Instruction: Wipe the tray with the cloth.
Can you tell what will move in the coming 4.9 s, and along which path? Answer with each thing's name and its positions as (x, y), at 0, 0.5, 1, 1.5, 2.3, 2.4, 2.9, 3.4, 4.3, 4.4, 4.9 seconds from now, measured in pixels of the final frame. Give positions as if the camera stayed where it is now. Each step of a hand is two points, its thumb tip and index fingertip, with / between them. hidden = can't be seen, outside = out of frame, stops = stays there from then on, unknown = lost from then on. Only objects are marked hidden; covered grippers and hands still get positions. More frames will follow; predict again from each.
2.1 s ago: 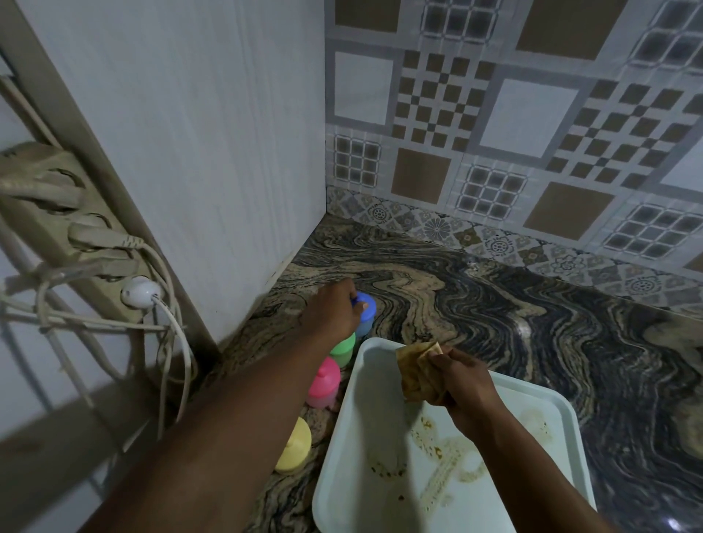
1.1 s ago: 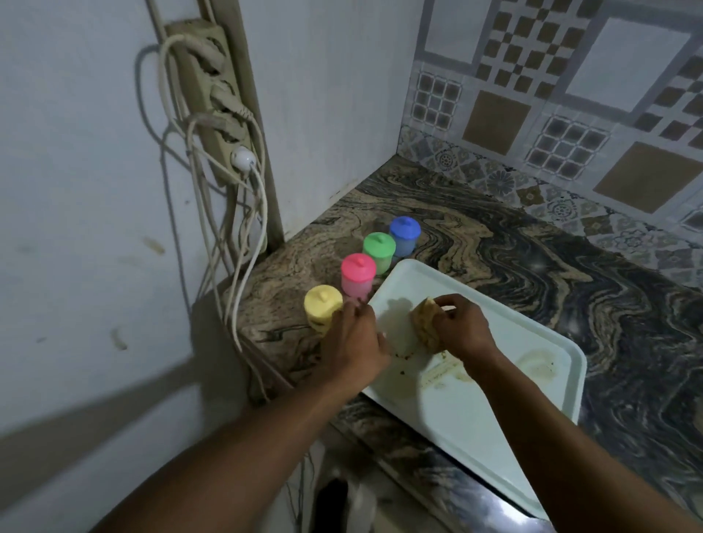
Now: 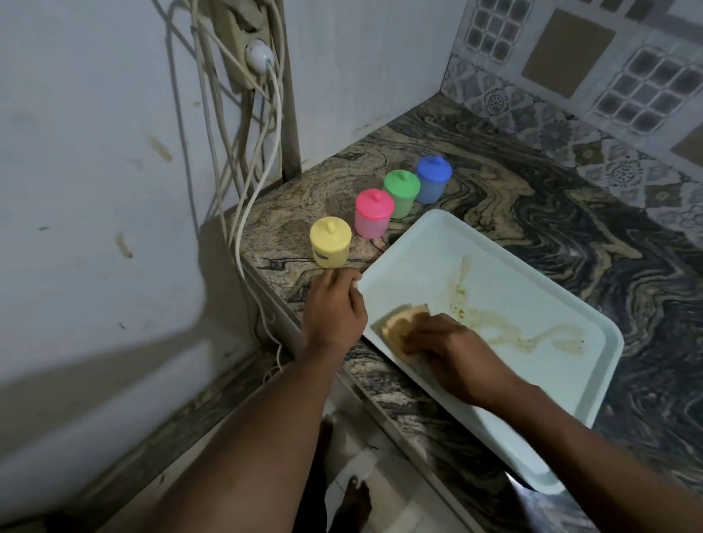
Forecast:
yellow-brown cloth: (402, 329) (421, 342) (468, 291) (443, 301) (480, 258) (465, 275) (516, 298) (511, 296) (604, 313) (595, 324) (560, 370)
pale green tray: (489, 341) (490, 340) (500, 334) (497, 337) (496, 333) (493, 330) (481, 331) stops
left hand: (352, 283)/(357, 279) (366, 282)/(361, 275) (385, 275)/(370, 295) (386, 275)/(372, 296) (385, 274)/(371, 294) (384, 273)/(371, 291) (439, 309)/(444, 287) (442, 312)/(443, 297) (482, 329)/(482, 316) (480, 327)/(480, 316) (483, 334)/(482, 309)
right hand: (428, 357)/(406, 356) (431, 354)/(421, 356) (472, 335)/(453, 308) (451, 332)/(436, 320) (490, 281)/(478, 268) (472, 307)/(454, 289) (514, 327)/(499, 314) (513, 326)/(496, 312) (601, 330)/(589, 323) (592, 346)/(580, 333) (575, 357)/(577, 366)

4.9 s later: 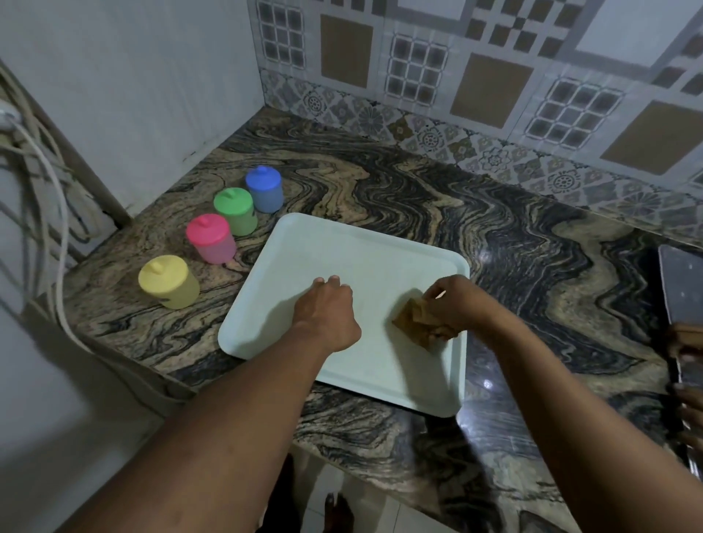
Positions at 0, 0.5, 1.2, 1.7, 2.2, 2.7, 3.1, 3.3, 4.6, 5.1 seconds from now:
yellow-brown cloth: (417, 321) (411, 308) (380, 312) (409, 277) (392, 272) (368, 283) (359, 259) (324, 270) (264, 309) (311, 329)
left hand: (345, 316)/(344, 293) (344, 318)/(344, 286) (316, 306)/(341, 283) (315, 310)/(337, 288) (276, 294)/(287, 257) (288, 293)/(284, 261) (278, 290)/(277, 252) (264, 297)/(259, 259) (244, 284)/(249, 258) (250, 288)/(255, 268)
right hand: (424, 305)/(429, 312) (429, 318)/(422, 306) (400, 340)/(393, 323) (411, 298)/(417, 286) (400, 294)/(398, 280) (378, 298)/(373, 287) (376, 274)/(366, 263) (334, 287)/(323, 270) (283, 312)/(266, 309) (318, 332)/(309, 336)

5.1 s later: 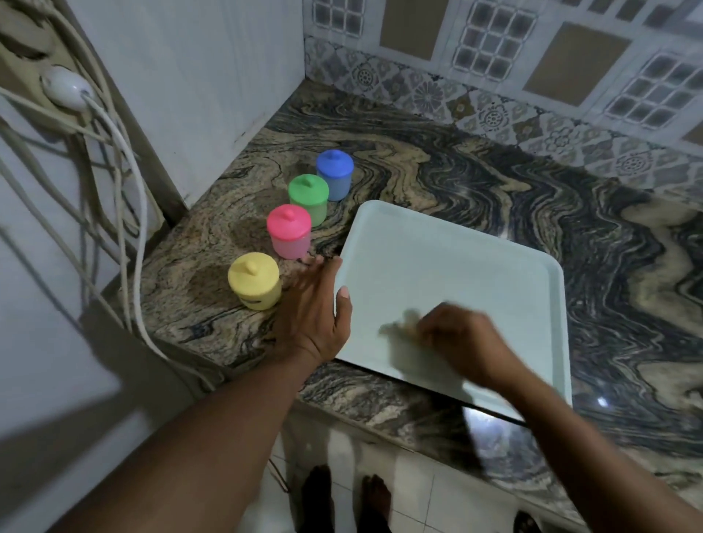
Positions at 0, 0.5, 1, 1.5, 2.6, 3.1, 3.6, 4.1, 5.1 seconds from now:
yellow-brown cloth: (415, 329) (495, 327) (442, 276) (355, 312) (394, 215) (420, 235) (467, 271) (554, 276) (374, 317)
pale green tray: (453, 304) (454, 304) (458, 302) (457, 307) (456, 300) (458, 302) (461, 304) (457, 307) (470, 308)
left hand: (343, 286)/(336, 262) (379, 304)/(372, 277) (351, 286)/(342, 267) (337, 278)/(335, 261) (343, 277)/(339, 265) (339, 278)/(347, 271) (353, 284)/(351, 278) (371, 287)/(364, 275) (364, 276)/(356, 255)
right hand: (425, 332)/(413, 335) (511, 347)/(496, 336) (459, 294)/(446, 277) (362, 325)/(346, 326) (412, 231)/(396, 219) (437, 247)/(420, 240) (482, 293)/(473, 287) (559, 293)/(550, 281) (389, 328)/(370, 325)

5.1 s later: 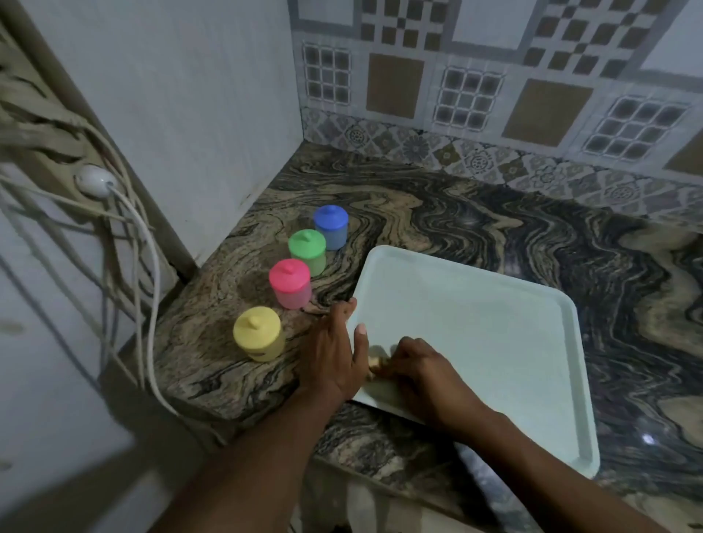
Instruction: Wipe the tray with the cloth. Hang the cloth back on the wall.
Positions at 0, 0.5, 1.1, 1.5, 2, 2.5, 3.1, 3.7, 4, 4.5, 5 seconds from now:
yellow-brown cloth: (377, 364) (369, 353) (349, 369) (414, 390) (510, 344) (483, 308) (390, 284) (430, 322) (407, 287) (362, 151) (216, 62)
pale green tray: (471, 351) (468, 356) (465, 362) (478, 356) (481, 351) (483, 353) (485, 348) (483, 358) (466, 335) stops
left hand: (364, 323)/(356, 302) (360, 325)/(352, 311) (347, 315)/(345, 317) (369, 341)/(364, 310) (367, 341)/(363, 300) (355, 348)/(362, 298) (356, 339)/(361, 296) (390, 322)/(382, 312) (388, 271)/(389, 277) (316, 94)/(321, 121) outside
right hand: (392, 374)/(373, 372) (383, 370)/(366, 366) (355, 383)/(343, 377) (435, 395)/(417, 393) (522, 364)/(510, 352) (500, 330)/(491, 318) (406, 295)/(391, 288) (446, 332)/(436, 328) (437, 284)/(427, 289) (392, 133)/(389, 168) (250, 81)/(241, 109)

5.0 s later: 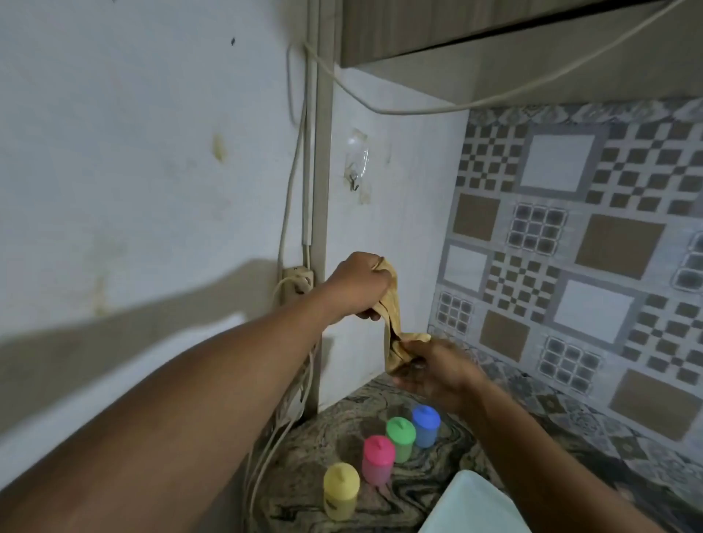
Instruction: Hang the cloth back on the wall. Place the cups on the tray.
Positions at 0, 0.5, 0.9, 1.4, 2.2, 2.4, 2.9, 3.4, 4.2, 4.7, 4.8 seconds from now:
yellow-brown cloth: (391, 319) (371, 191) (357, 216) stops
blue lidded cup: (425, 425) (425, 425) (425, 425) (425, 425) (425, 425) (425, 425) (425, 425) (425, 425) (424, 427) (519, 415) (566, 436)
green lidded cup: (400, 438) (400, 438) (400, 438) (400, 438) (400, 438) (400, 438) (400, 438) (400, 438) (404, 434) (471, 409) (514, 427)
pink lidded cup: (378, 459) (378, 459) (378, 459) (378, 459) (374, 465) (376, 475) (499, 473) (525, 517) (528, 510) stops
yellow lidded cup: (341, 490) (341, 490) (341, 490) (341, 490) (349, 490) (343, 478) (447, 456) (491, 495) (482, 489) stops
left hand: (383, 277)/(386, 287) (322, 172)/(335, 156) (335, 207)/(338, 201) (352, 282)/(356, 281) (348, 508)/(348, 465) (343, 492)/(347, 452) (452, 475)/(454, 433) (481, 505)/(509, 474) (402, 455)/(403, 423) (477, 433)/(473, 384) (517, 449)/(515, 413)
right hand: (405, 339)/(396, 347) (417, 176)/(395, 165) (382, 225)/(366, 220) (377, 276)/(369, 273) (388, 473)/(377, 435) (383, 482)/(377, 442) (496, 475)/(500, 449) (517, 531)/(529, 495) (423, 446)/(427, 414) (513, 422)/(526, 394) (561, 443)/(577, 412)

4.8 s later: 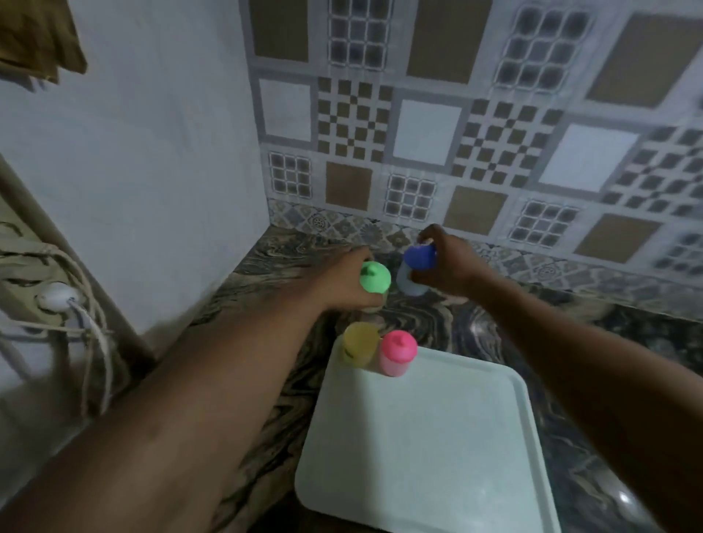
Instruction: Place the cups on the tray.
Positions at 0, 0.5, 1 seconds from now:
blue lidded cup: (416, 268) (507, 376) (496, 375)
green lidded cup: (373, 284) (471, 375) (464, 369)
left hand: (380, 302)/(371, 266) (461, 385)/(452, 350) (462, 372)/(450, 318)
right hand: (413, 278)/(422, 242) (500, 389)/(505, 354) (482, 366)/(491, 325)

